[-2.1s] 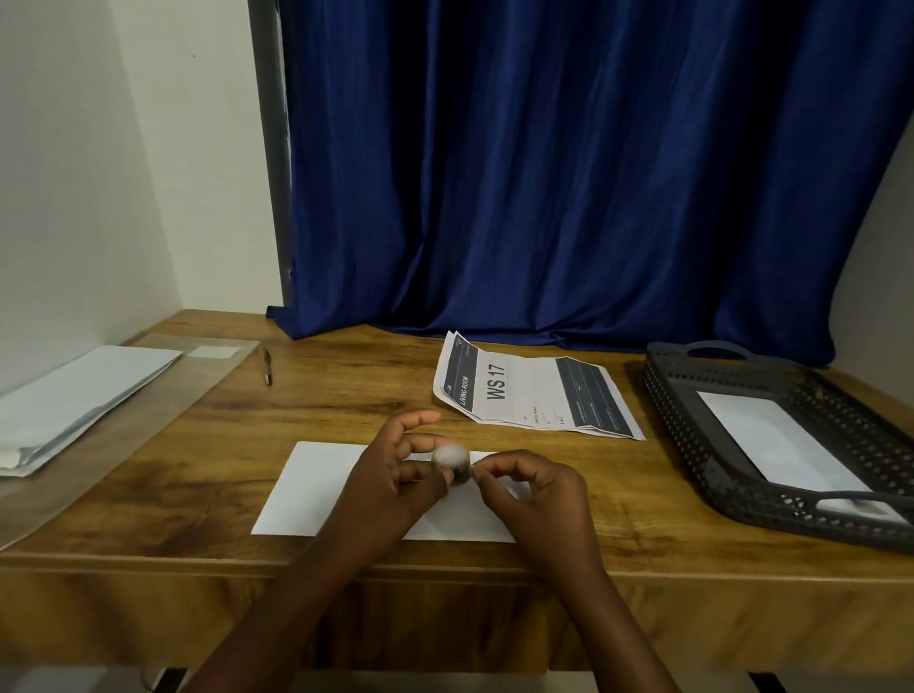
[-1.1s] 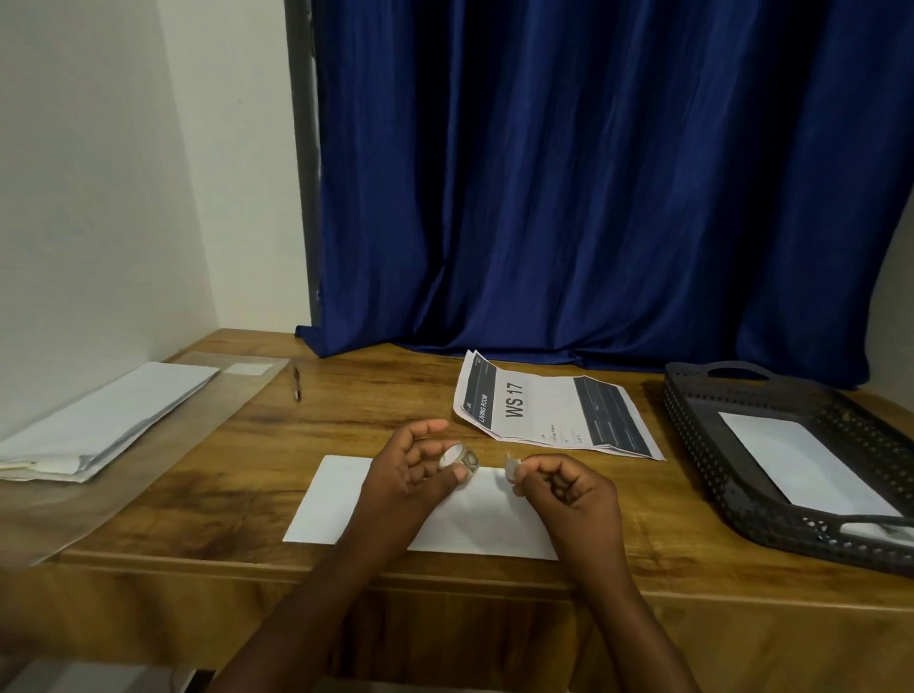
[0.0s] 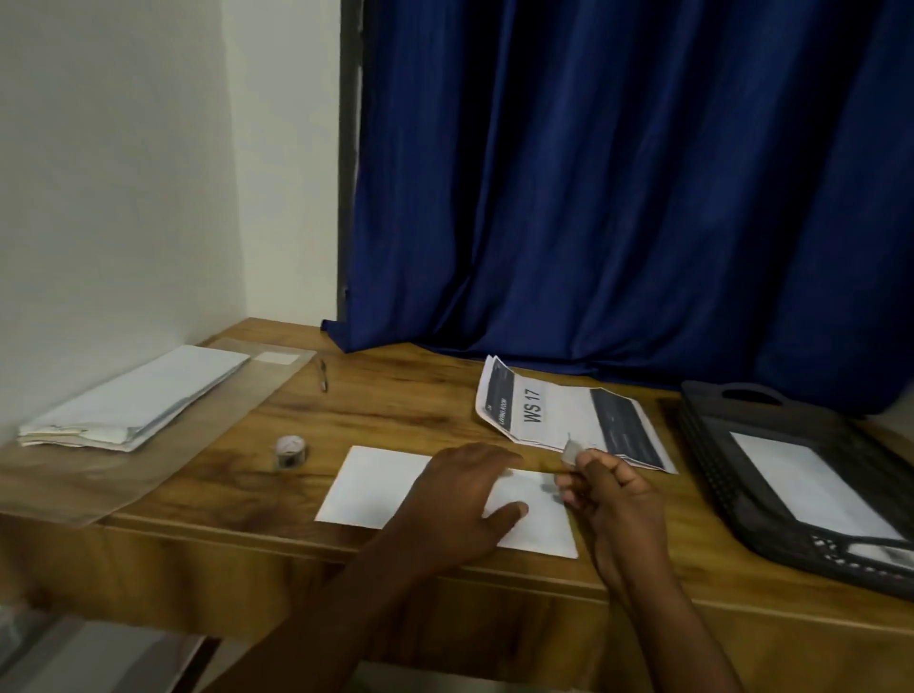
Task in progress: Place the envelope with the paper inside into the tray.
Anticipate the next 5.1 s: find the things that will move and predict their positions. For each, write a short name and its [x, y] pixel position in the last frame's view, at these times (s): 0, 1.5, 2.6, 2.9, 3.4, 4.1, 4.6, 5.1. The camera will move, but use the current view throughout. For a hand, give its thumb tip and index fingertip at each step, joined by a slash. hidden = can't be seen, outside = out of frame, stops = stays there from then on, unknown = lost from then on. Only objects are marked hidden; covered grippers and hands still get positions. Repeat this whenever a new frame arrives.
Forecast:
postage stamp: [573, 451] hidden [528, 491] [528, 490] [528, 490] [528, 489] [533, 488] [544, 491]
left hand: [526, 499]/[519, 448] [532, 509]/[533, 468] [530, 514]/[525, 474] [531, 512]/[529, 467] [534, 518]/[527, 491] [534, 511]/[525, 474] [539, 515]/[521, 437] [550, 525]/[528, 445]
right hand: [581, 456]/[572, 456] [531, 501]/[524, 502] [538, 498]/[527, 480] [544, 498]/[534, 483] [538, 511]/[530, 503] [536, 498]/[528, 477] [575, 440]/[563, 437] [518, 476]/[509, 472]

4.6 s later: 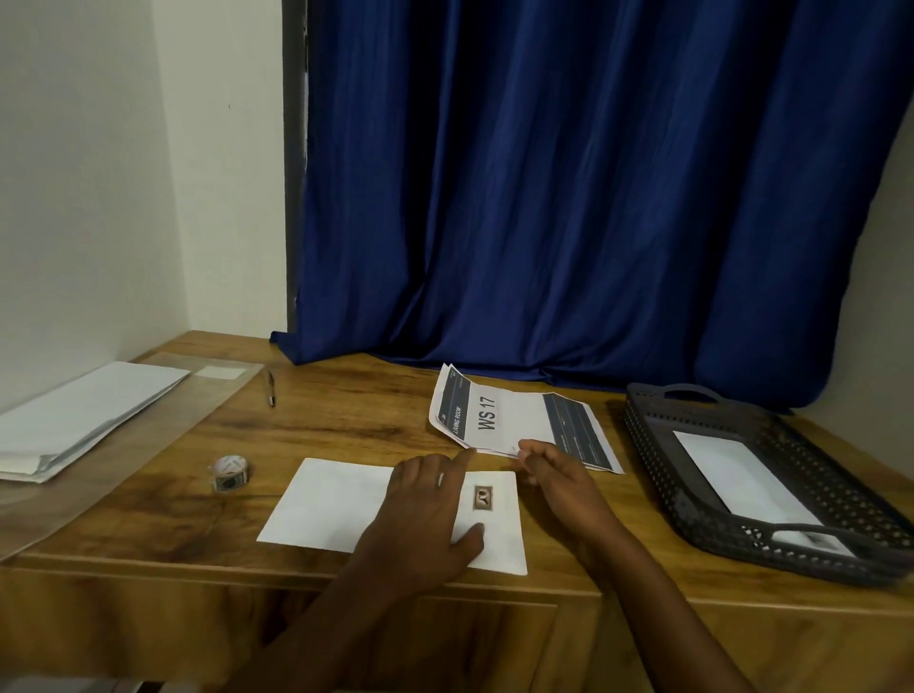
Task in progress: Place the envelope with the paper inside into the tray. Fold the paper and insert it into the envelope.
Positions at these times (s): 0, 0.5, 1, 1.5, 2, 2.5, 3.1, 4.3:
postage stamp: [483, 497] [493, 500] [607, 454] [820, 471] [823, 505] [826, 541] stops
white envelope: [393, 513] [399, 507] [528, 420] [764, 436] [749, 480] stops
paper sheet printed WS 17: [524, 421] [524, 421] [524, 421] [524, 421] [524, 421] [524, 421] [528, 418] [469, 520]
left hand: [489, 524]/[471, 447] [499, 534]/[477, 454] [500, 518]/[472, 421] [562, 533]/[548, 484] [560, 530]/[547, 481] [560, 532]/[541, 483] [537, 510]/[496, 450] [370, 486]/[366, 456]
right hand: [523, 447]/[513, 444] [469, 486]/[461, 482] [586, 439]/[584, 442] [797, 456]/[802, 445] [794, 521]/[827, 492] [573, 451]/[582, 445] [489, 440]/[492, 438] [416, 576]/[415, 554]

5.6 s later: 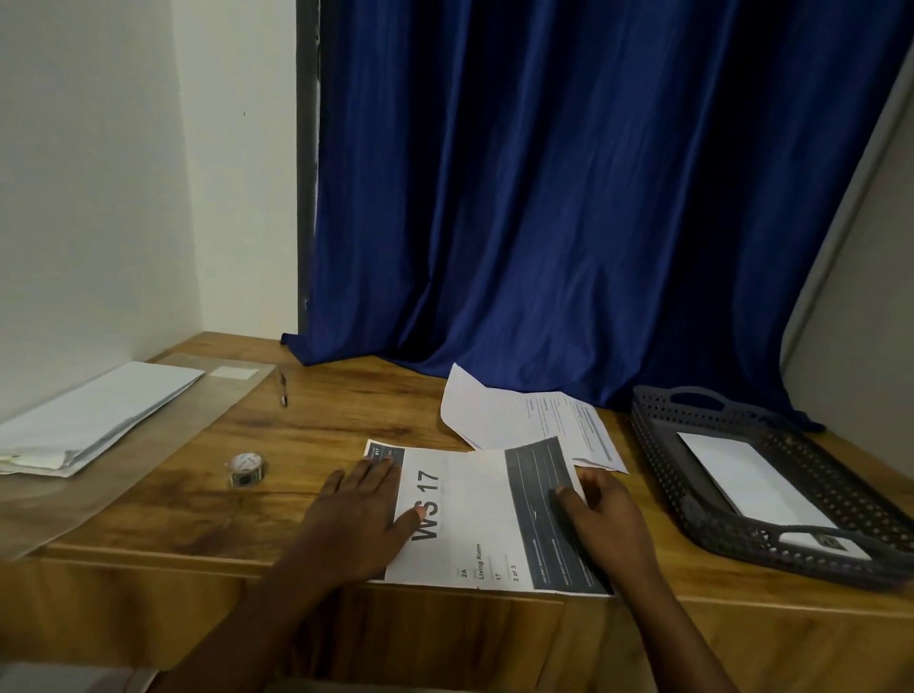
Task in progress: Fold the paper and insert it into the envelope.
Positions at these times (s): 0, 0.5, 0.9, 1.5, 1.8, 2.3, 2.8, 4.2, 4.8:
paper sheet printed WS 17: [481, 517] [487, 512] [485, 512] [408, 514] [413, 518] [452, 519] [451, 519] [449, 503] [452, 506]
left hand: [422, 511]/[400, 456] [433, 521]/[417, 463] [436, 526]/[423, 471] [354, 434]/[374, 428] [350, 430]/[365, 424] [421, 516]/[417, 467] [423, 520]/[417, 468] [399, 504]/[382, 437] [424, 518]/[422, 470]
right hand: [562, 482]/[564, 479] [570, 502]/[581, 465] [579, 480]/[583, 450] [456, 472]/[438, 471] [452, 526]/[442, 504] [440, 494]/[434, 469] [492, 503]/[507, 465] [506, 503]/[529, 451] [419, 521]/[426, 479]

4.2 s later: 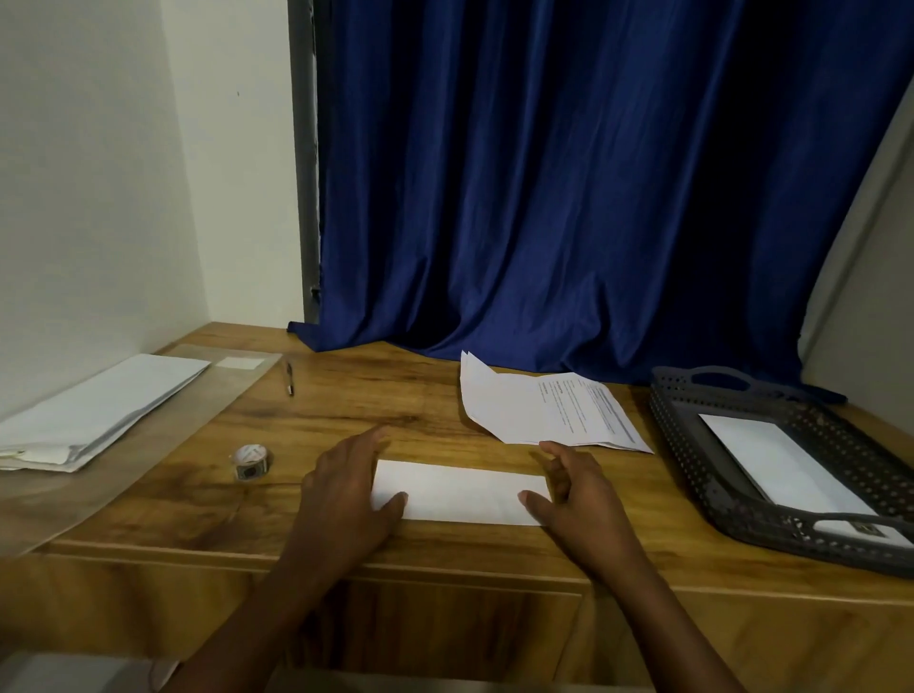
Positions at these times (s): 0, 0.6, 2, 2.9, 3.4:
paper sheet printed WS 17: [460, 493] [461, 495] [430, 516] [453, 477] [476, 489]
white envelope with yellow flap strip: [100, 402] [100, 402] [100, 402] [100, 402] [123, 403]
left hand: [408, 494]/[389, 425] [433, 509]/[431, 459] [426, 514]/[415, 458] [372, 444]/[387, 449] [162, 395]/[135, 375]
right hand: [519, 491]/[542, 437] [429, 511]/[435, 467] [471, 523]/[470, 524] [449, 463]/[453, 466] [460, 470]/[492, 415]

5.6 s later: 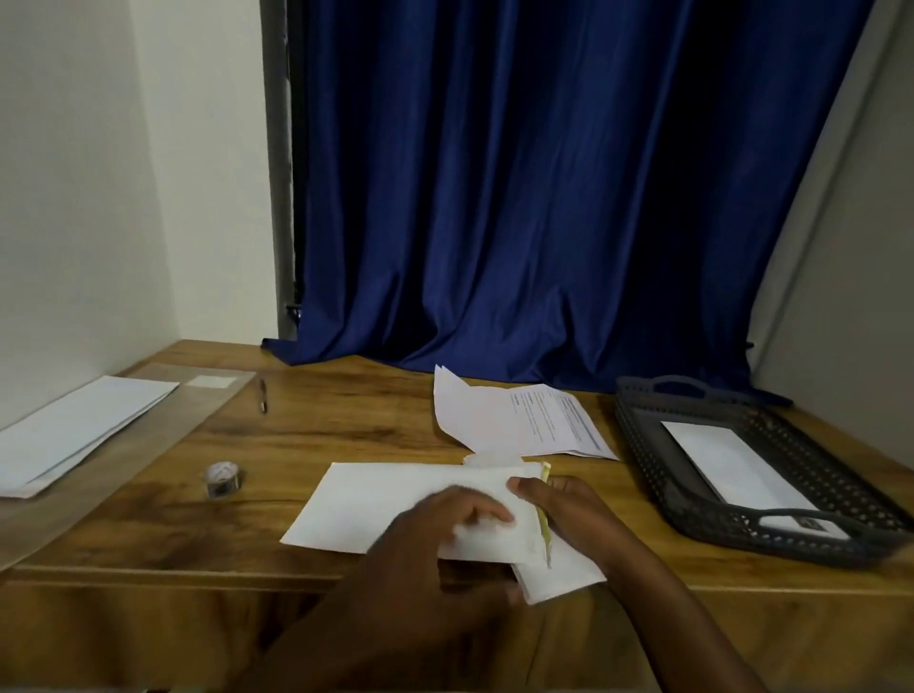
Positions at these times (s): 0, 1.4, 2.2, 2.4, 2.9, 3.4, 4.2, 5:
paper sheet printed WS 17: [546, 564] [529, 560] [523, 557] [522, 555] [578, 512] [594, 536] [555, 511] [516, 487]
white envelope with yellow flap strip: [417, 509] [396, 488] [397, 493] [395, 493] [381, 492] [374, 491] stops
left hand: [528, 605]/[523, 529] [488, 555]/[483, 444] [487, 556]/[484, 444] [490, 558]/[482, 442] [490, 545]/[472, 430] stops
right hand: [511, 480]/[506, 490] [501, 493]/[497, 507] [486, 492]/[514, 517] [486, 471]/[497, 512] [559, 493]/[587, 427] [573, 521]/[557, 510] [493, 493]/[510, 441] [546, 486]/[560, 519]

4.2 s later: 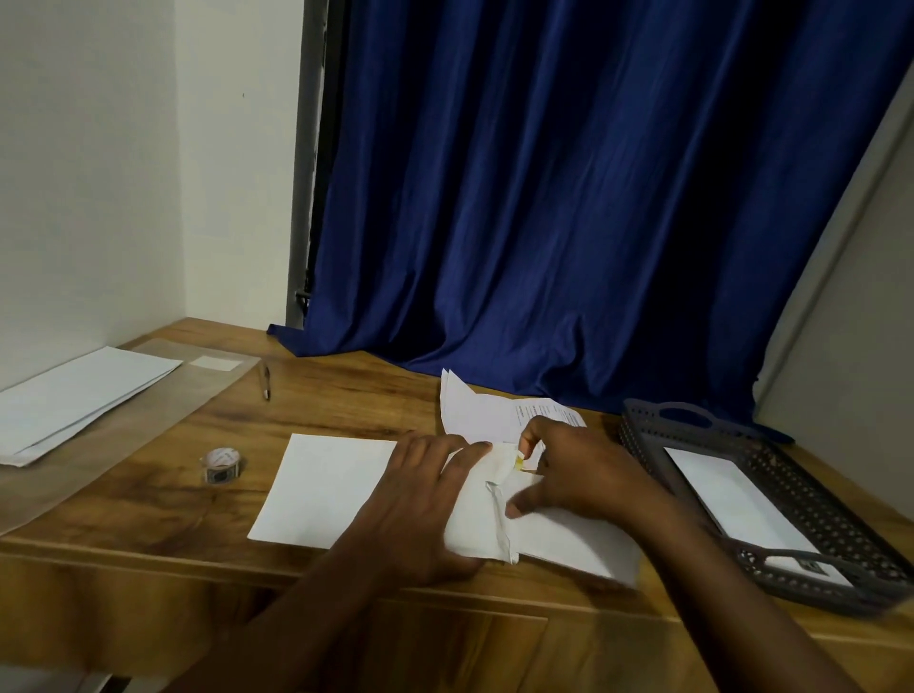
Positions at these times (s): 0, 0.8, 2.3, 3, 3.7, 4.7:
paper sheet printed WS 17: [564, 532] [525, 502] hidden hidden hidden hidden
white envelope with yellow flap strip: [388, 494] [384, 497] [396, 508] [395, 509] [394, 508] [406, 521]
left hand: [492, 560]/[485, 440] [490, 554]/[480, 442] [497, 526]/[485, 461] [478, 527]/[482, 488] [481, 529]/[486, 485] [388, 594]/[363, 478]
right hand: [501, 506]/[522, 455] [558, 505]/[568, 540] [517, 526]/[518, 521] [519, 534]/[529, 546] [514, 519]/[510, 484] [491, 532]/[519, 474]

